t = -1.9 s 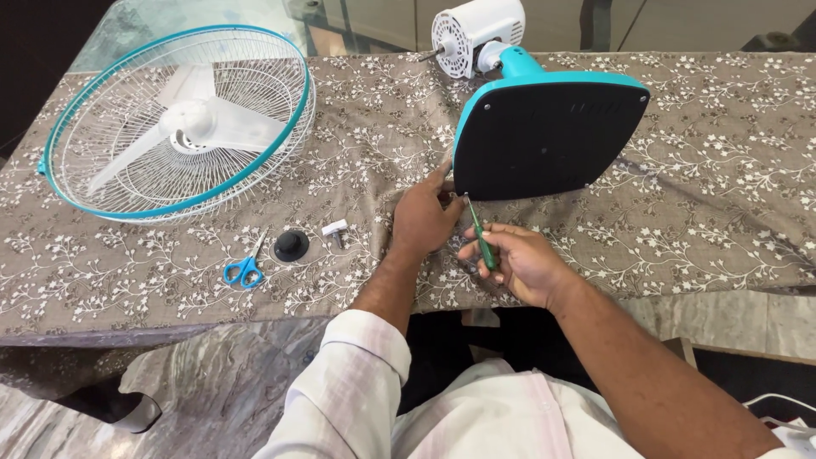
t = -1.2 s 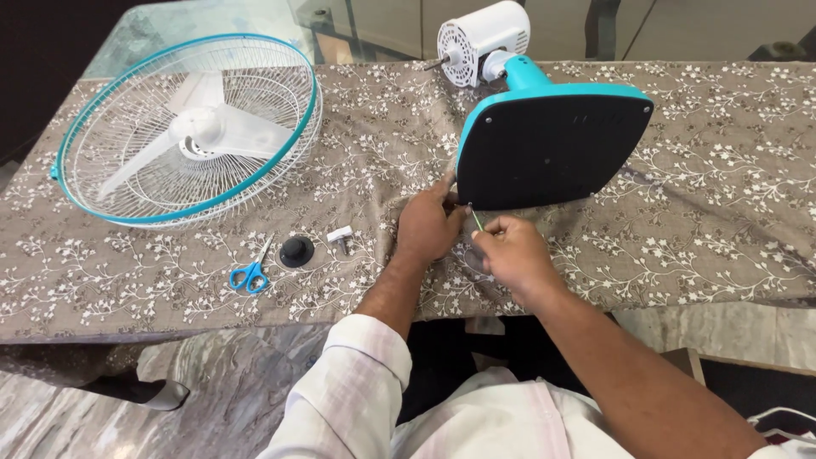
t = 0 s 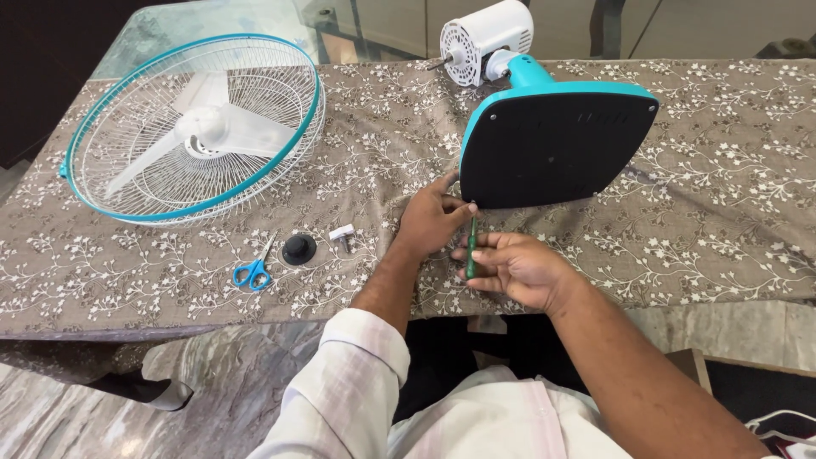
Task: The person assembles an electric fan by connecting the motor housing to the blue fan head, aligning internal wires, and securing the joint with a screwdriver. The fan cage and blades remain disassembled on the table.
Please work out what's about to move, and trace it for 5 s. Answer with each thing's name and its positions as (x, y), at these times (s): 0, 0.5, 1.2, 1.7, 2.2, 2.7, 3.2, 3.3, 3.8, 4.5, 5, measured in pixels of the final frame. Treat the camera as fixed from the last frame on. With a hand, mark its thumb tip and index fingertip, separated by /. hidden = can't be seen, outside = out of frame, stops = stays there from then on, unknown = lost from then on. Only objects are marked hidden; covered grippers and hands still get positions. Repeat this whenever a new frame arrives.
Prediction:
green screwdriver: (472, 246) (473, 244) (473, 244) (474, 241) (475, 242) (473, 245) (471, 246) (472, 246) (503, 229) (609, 181) (607, 182)
left hand: (475, 209)/(457, 167) (470, 214)/(459, 170) (467, 214)/(459, 167) (477, 210)/(455, 170) (473, 213)/(451, 172) (468, 215)/(450, 175) (473, 212)/(454, 173) (476, 212)/(455, 171) (459, 207)/(449, 171) (467, 204)/(465, 199) (476, 207)/(459, 207)
right hand: (476, 251)/(465, 243) (472, 245)/(462, 242) (469, 250)/(456, 246) (469, 240)/(469, 246) (475, 242)/(468, 240) (480, 246)/(467, 239) (468, 238)/(466, 235) (468, 239)/(465, 237) (497, 239)/(494, 231) (594, 199)/(612, 178) (592, 200)/(607, 183)

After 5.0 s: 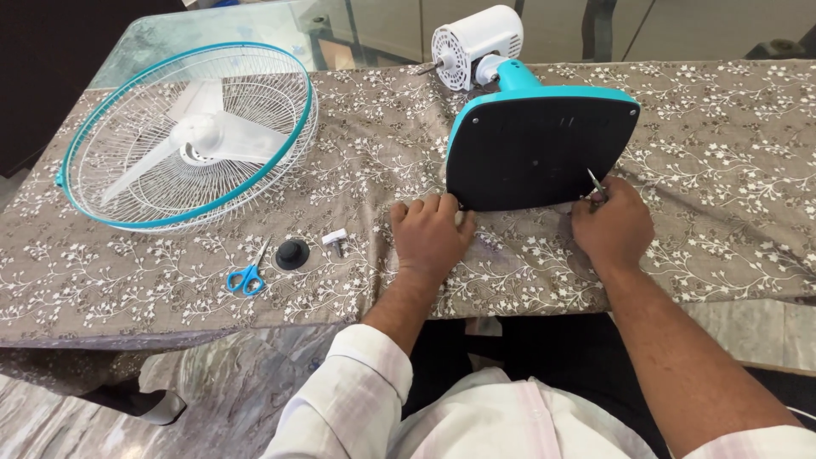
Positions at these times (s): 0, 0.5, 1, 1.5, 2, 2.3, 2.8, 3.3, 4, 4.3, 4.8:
green screwdriver: (597, 185) (595, 184) (593, 186) (593, 188) (593, 188) (605, 187) (610, 169) (473, 181) (480, 172) stops
small silver screw: (474, 120) (474, 120) (474, 120) (474, 120) (474, 120) (474, 120) (474, 120) (474, 120) (464, 133) stops
left hand: (466, 211)/(450, 211) (460, 204)/(450, 213) (461, 207)/(445, 210) (438, 200)/(432, 198) (412, 212)/(394, 189) (468, 187)/(425, 132) (487, 159)/(465, 76) (462, 146)/(472, 100) (478, 165)/(463, 103) (479, 165)/(462, 104) (475, 158)/(464, 104)
right hand: (582, 203)/(597, 186) (581, 205)/(596, 188) (580, 206)/(592, 193) (581, 205)/(593, 193) (580, 206)/(594, 192) (593, 198)/(617, 180) (592, 180)/(610, 147) (477, 192)/(471, 173) (485, 166)/(466, 172) stops

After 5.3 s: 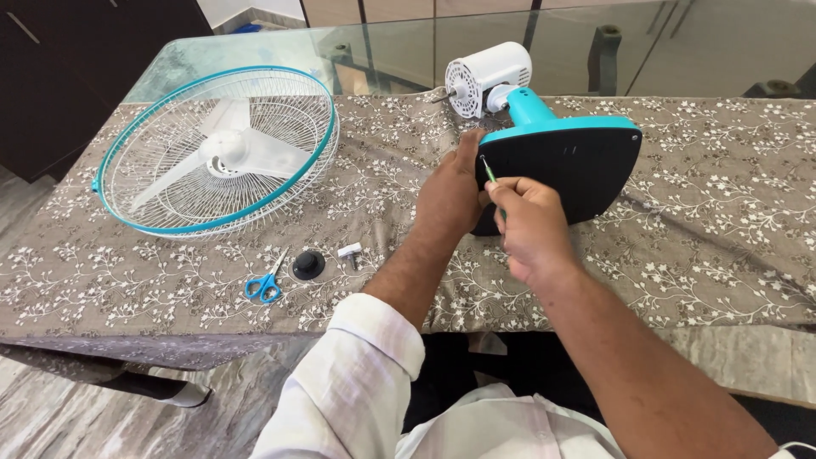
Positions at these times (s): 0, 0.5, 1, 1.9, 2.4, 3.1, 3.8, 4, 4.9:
green screwdriver: (493, 185) (497, 182) (494, 192) (492, 203) (497, 203) (497, 199) (497, 196) (498, 194) (578, 176)
small silver screw: (482, 157) (483, 157) (486, 157) (485, 155) (483, 155) (484, 154) (488, 152) (497, 147) (494, 147)
left hand: (492, 192)/(479, 132) (480, 172)/(483, 119) (495, 165)/(490, 138) (498, 173)/(484, 136) (488, 168)/(478, 134) (487, 167)/(478, 133) (488, 168)/(473, 133) (497, 166)/(484, 130) (485, 162)/(472, 146)
right hand: (488, 182)/(482, 188) (489, 194)/(494, 191) (485, 196)/(491, 202) (495, 216)/(504, 213) (511, 209)/(487, 207) (520, 209)/(507, 198) (515, 208)/(514, 206) (502, 212)/(516, 214) (570, 196)/(563, 194)

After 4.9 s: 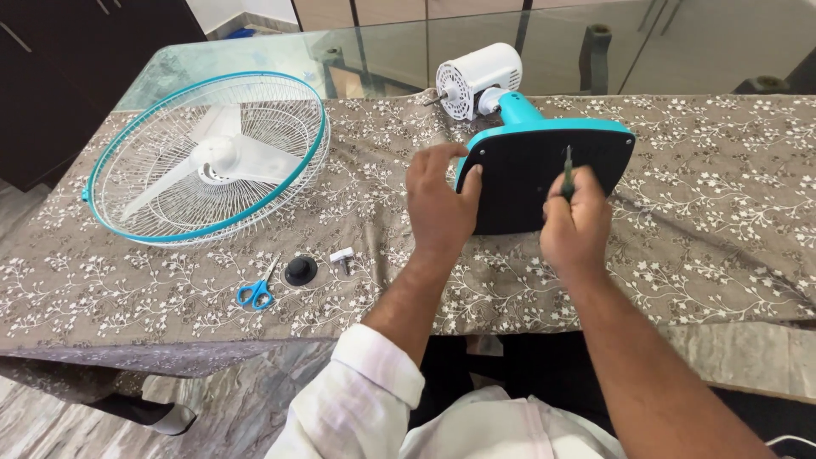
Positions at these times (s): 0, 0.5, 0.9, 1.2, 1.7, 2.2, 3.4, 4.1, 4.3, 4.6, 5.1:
green screwdriver: (567, 179) (513, 156) (509, 161) (501, 160) (498, 164) (498, 166) (495, 167) stops
left hand: (474, 166)/(461, 150) (476, 160)/(471, 147) (473, 157)/(464, 155) (474, 158)/(461, 155) (471, 148)/(464, 159) (470, 163)/(456, 159) (465, 160)/(476, 167) (467, 166)/(473, 150) (470, 165)/(471, 155) (472, 159)/(466, 155) (474, 155)/(459, 167)
right hand: (559, 199)/(553, 197) (518, 189)/(523, 162) (514, 193)/(519, 163) (511, 195)/(515, 162) (510, 200)/(514, 164) (513, 201)/(516, 168) (513, 200)/(513, 169) stops

